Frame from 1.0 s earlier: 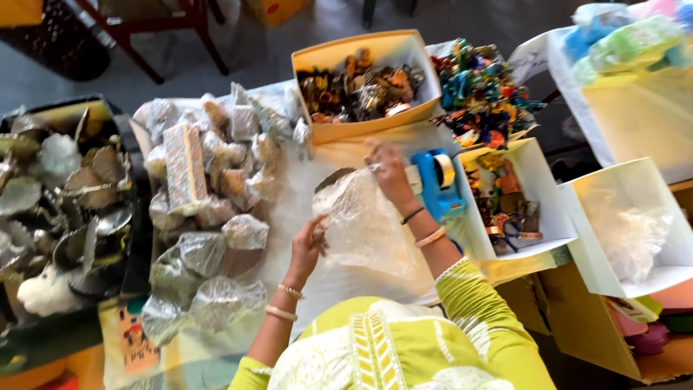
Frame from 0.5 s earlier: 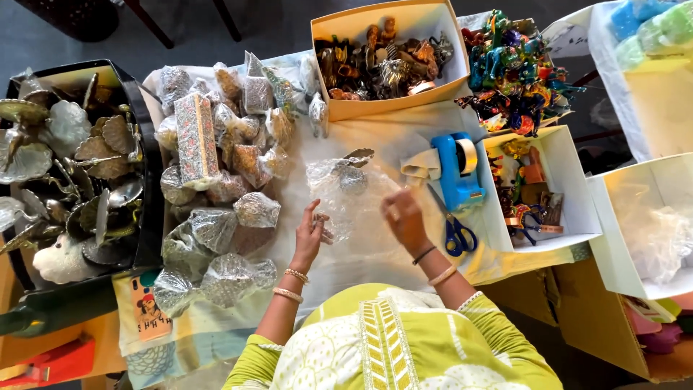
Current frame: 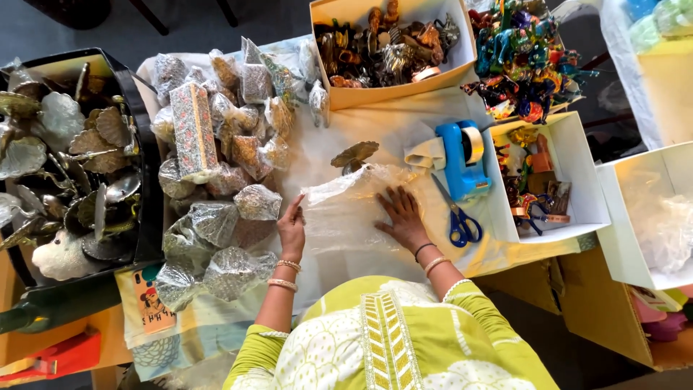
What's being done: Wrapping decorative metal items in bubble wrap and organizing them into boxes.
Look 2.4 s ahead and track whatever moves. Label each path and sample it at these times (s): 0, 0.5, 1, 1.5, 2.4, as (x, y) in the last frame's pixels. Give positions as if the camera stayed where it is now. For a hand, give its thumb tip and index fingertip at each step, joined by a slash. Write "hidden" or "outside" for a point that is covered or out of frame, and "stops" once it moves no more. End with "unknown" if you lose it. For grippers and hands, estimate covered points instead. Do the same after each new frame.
clear bubble wrap sheet: (346, 211) (384, 214) (403, 227) (368, 234) (371, 219)
left hand: (300, 214)/(303, 194) (323, 238)/(344, 218) (354, 277)/(372, 268) (360, 221)/(355, 177) (346, 223)/(347, 204)
right hand: (376, 224)/(379, 194) (410, 207)/(415, 199) (466, 183)/(426, 169) (365, 224)/(358, 230) (378, 187)/(385, 172)

